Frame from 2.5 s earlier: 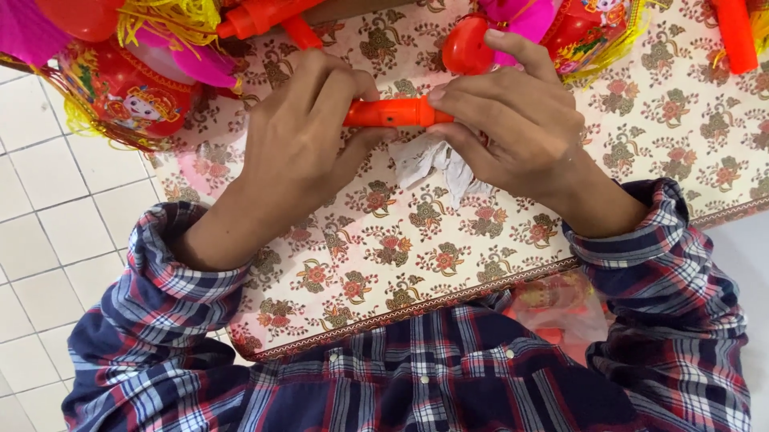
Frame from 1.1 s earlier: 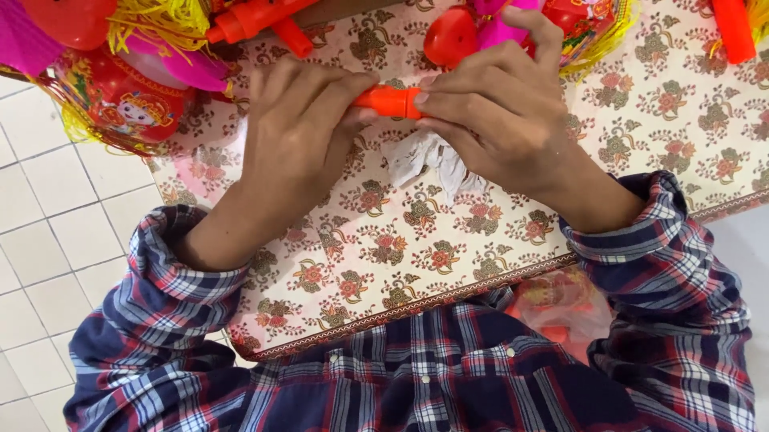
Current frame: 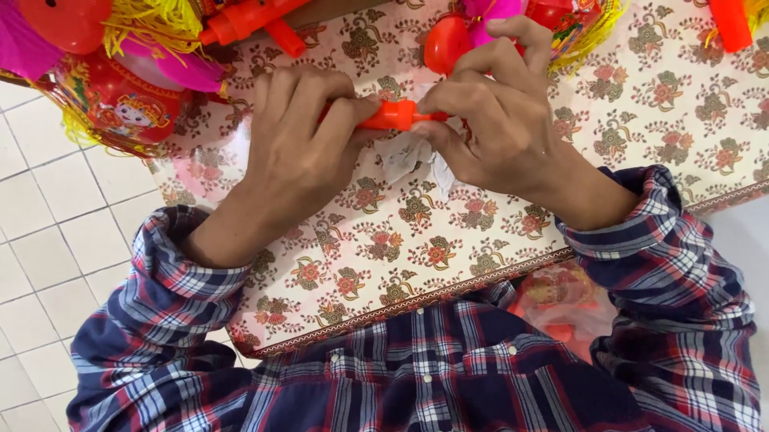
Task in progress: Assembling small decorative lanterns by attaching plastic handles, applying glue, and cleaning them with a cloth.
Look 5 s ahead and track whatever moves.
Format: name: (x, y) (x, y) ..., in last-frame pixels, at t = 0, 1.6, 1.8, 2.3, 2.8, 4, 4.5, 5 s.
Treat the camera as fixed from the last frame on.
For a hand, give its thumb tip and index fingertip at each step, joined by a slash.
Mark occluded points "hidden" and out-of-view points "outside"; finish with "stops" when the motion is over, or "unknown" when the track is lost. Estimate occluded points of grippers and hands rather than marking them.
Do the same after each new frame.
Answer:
orange plastic handle tube: (358, 114) (312, 49) (319, 60) (314, 90) (310, 103) (335, 102) (345, 108) (355, 113)
orange handle cap: (412, 115) outside (349, 3) (355, 51) (365, 59) (394, 73) (405, 94) (412, 103)
red lantern with pink canopy: (547, 12) (554, 3) (548, 12) (513, 41) (508, 19) (515, 7) (503, 5) (490, 3)
left hand: (384, 112)/(361, 103) (305, 78)/(321, 26) (308, 86)/(328, 34) (337, 118)/(332, 82) (347, 127)/(325, 96) (361, 102)/(355, 68) (376, 106)/(363, 94) (386, 119)/(367, 93)
right hand: (412, 123)/(427, 104) (534, 24)/outside (502, 48)/outside (591, 31)/outside (473, 58)/outside (473, 29)/outside unknown

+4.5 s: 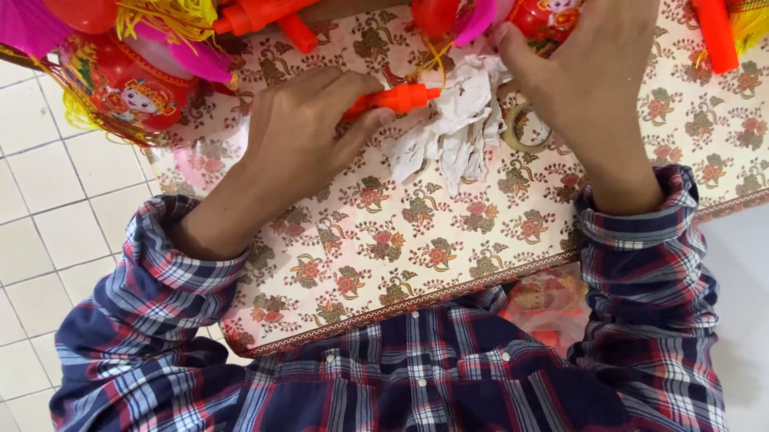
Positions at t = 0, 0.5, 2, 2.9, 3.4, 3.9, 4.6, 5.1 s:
orange plastic handle tube: (358, 107) (367, 112) (370, 117) (368, 127) stops
orange handle cap: (418, 96) (423, 105) (423, 117) (423, 122) (422, 123) (418, 124) stops
red lantern with pink canopy: (519, 16) (508, 13) (532, 8) stops
left hand: (389, 106)/(376, 94) (396, 120)/(381, 93) (404, 122)/(385, 99) (399, 129)/(390, 100) (413, 134)/(387, 114) (409, 140)/(382, 118) (410, 145)/(390, 115) (395, 126)/(392, 115)

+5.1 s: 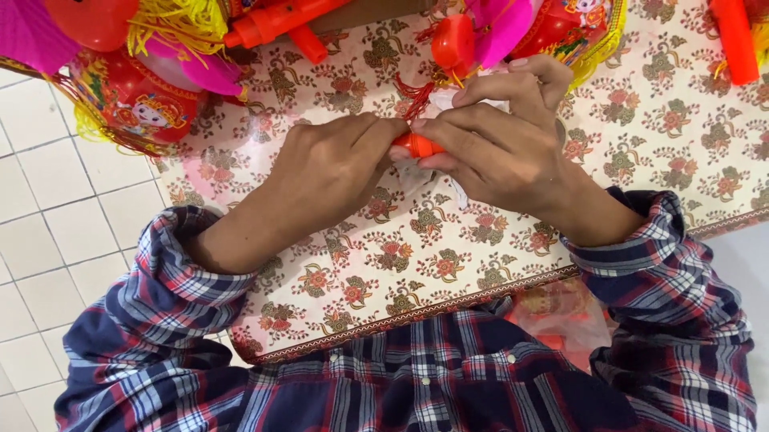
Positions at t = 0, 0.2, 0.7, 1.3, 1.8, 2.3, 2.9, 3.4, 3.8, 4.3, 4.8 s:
orange plastic handle tube: (382, 146) (379, 152) (384, 126) (398, 147) (394, 141) (407, 121) (426, 141) (398, 85) (392, 109) (398, 100) (388, 95)
orange handle cap: (424, 145) (429, 149) (450, 120) (412, 120) hidden hidden hidden hidden (409, 131) (413, 123) (432, 120)
blue and white battery: hidden hidden (411, 123) (436, 143) (549, 129) (543, 128) (543, 128) (543, 128) (543, 128) (543, 128) hidden
blue and white battery: hidden hidden hidden hidden hidden hidden (500, 168) (575, 157) (562, 137) (539, 150) hidden
left hand: (405, 141)/(402, 130) (425, 169)/(403, 131) (397, 134)/(396, 112) (413, 153)/(415, 135) (400, 157)/(411, 122) (462, 118)/(463, 138) (468, 137)/(477, 143) (449, 132)/(405, 65) (429, 145)/(378, 127) (418, 138)/(407, 120) (429, 138)/(429, 118)
right hand: (414, 167)/(418, 130) (420, 166)/(425, 134) (429, 126)/(441, 105) (454, 144)/(459, 129) (569, 120)/(565, 104) (500, 184)/(470, 128) (501, 178)/(490, 155) (598, 152)/(595, 139) (584, 123)/(581, 104) (553, 107)/(551, 99) (429, 146)/(460, 93)

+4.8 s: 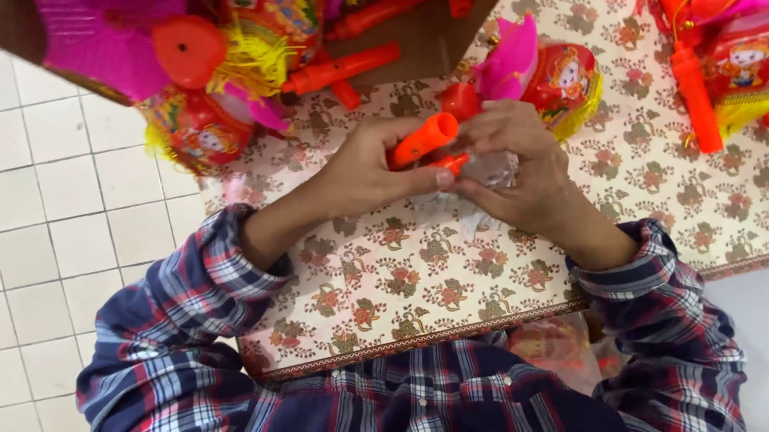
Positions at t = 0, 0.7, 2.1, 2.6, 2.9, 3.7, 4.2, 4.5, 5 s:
orange plastic handle tube: (416, 144) (423, 150) (429, 146) (430, 151) (432, 145) (435, 147) (435, 149) (429, 147) (439, 153)
orange handle cap: (449, 166) (472, 148) (483, 155) (488, 152) (485, 151) (494, 149) stops
left hand: (448, 180)/(447, 164) (442, 159)/(443, 132) (447, 154)/(431, 129) (451, 149)/(434, 129) (453, 160)/(435, 122) (456, 170)/(434, 128) (456, 169)/(435, 131) (442, 153)/(424, 138) (446, 167)/(421, 158)
right hand: (445, 186)/(473, 146) (467, 153)/(474, 141) (472, 169)/(482, 146) (481, 164)/(490, 141) (476, 163)/(489, 139) (492, 164)/(494, 141) (496, 159)/(495, 141) (485, 156)/(491, 144) (492, 153)/(491, 133)

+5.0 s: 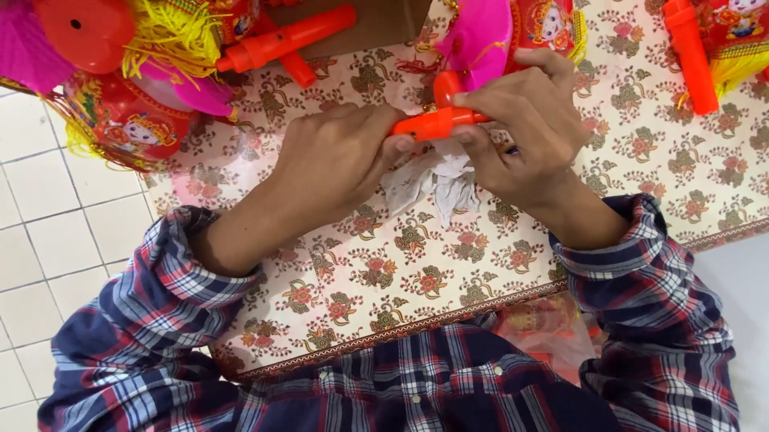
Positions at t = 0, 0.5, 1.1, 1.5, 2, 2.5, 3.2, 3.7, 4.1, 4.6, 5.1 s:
orange plastic handle tube: (401, 130) (395, 138) (391, 91) (351, 70) (344, 93) (310, 55) (295, 66) (346, 85) (329, 99) (301, 83) (287, 72)
orange handle cap: (460, 118) (454, 141) (438, 63) (376, 28) (322, 26) outside outside (327, 17) (299, 30) (256, 7) (239, 2)
red lantern with pink canopy: (529, 29) (529, 29) (529, 29) (520, 40) (469, 103) (403, 98) (395, 105) (429, 124) (418, 131) (405, 107) (389, 91)
crumpled white cloth: (435, 178) (435, 178) (435, 178) (435, 178) (435, 178) (435, 178) (456, 177) (457, 183) (477, 164) (444, 171) (436, 146)
left hand: (409, 146)/(386, 136) (404, 120)/(379, 127) (377, 108)/(394, 75) (369, 110)/(353, 103) (423, 159)/(331, 10) (360, 117)/(324, 20) (360, 142)/outside (413, 174)/(362, 41) (420, 199)/(346, 49) (397, 157)/(306, 20) (365, 122)/outside
right hand: (458, 128)/(460, 103) (453, 147)/(462, 133) (551, 50)/(548, 20) (490, 70)/outside (505, 108)/(529, 59) (454, 142)/(480, 95) (458, 163)/(442, 146) (444, 193)/(462, 179) (513, 178)/(475, 174) (437, 178)/(436, 170) (445, 161)/(457, 158)

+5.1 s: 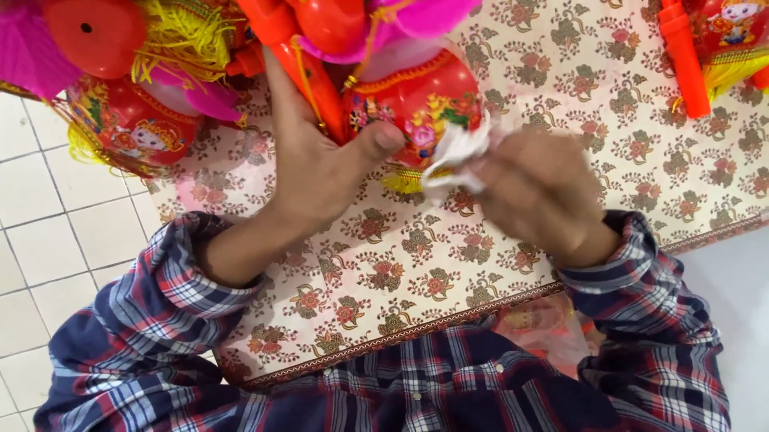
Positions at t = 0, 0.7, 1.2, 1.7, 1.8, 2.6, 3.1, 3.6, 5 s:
orange plastic handle tube: (312, 84) (350, 113) (345, 109) (337, 108) (331, 110) (358, 122) (357, 112) (356, 124) (358, 139)
orange handle cap: (267, 14) (314, 22) (313, 23) (301, 15) (293, 17) (323, 34) (320, 34) (329, 35) (333, 48)
red lantern with pink canopy: (411, 102) (432, 119) (417, 115) (418, 97) (410, 97) (437, 109) (443, 107) (428, 109) (443, 126)
crumpled white cloth: (459, 156) (475, 149) (496, 122) (452, 167) (478, 153) (502, 147) (470, 176) (493, 151) (534, 141)
left hand: (393, 134)/(288, 6) (411, 152)/(359, 39) (387, 120)/(367, 41) (357, 97)/(355, 46) (355, 105)/(361, 50) (393, 142)/(390, 68) (417, 151)/(391, 78) (388, 135)/(387, 67) (394, 159)/(386, 128)
right hand: (462, 169)/(476, 167) (472, 158)/(487, 151) (498, 144)/(491, 120) (443, 170)/(452, 169) (467, 164)/(479, 141) (499, 160)/(502, 168) (464, 140)/(476, 142) (484, 160)/(488, 139) (518, 124)/(518, 94)

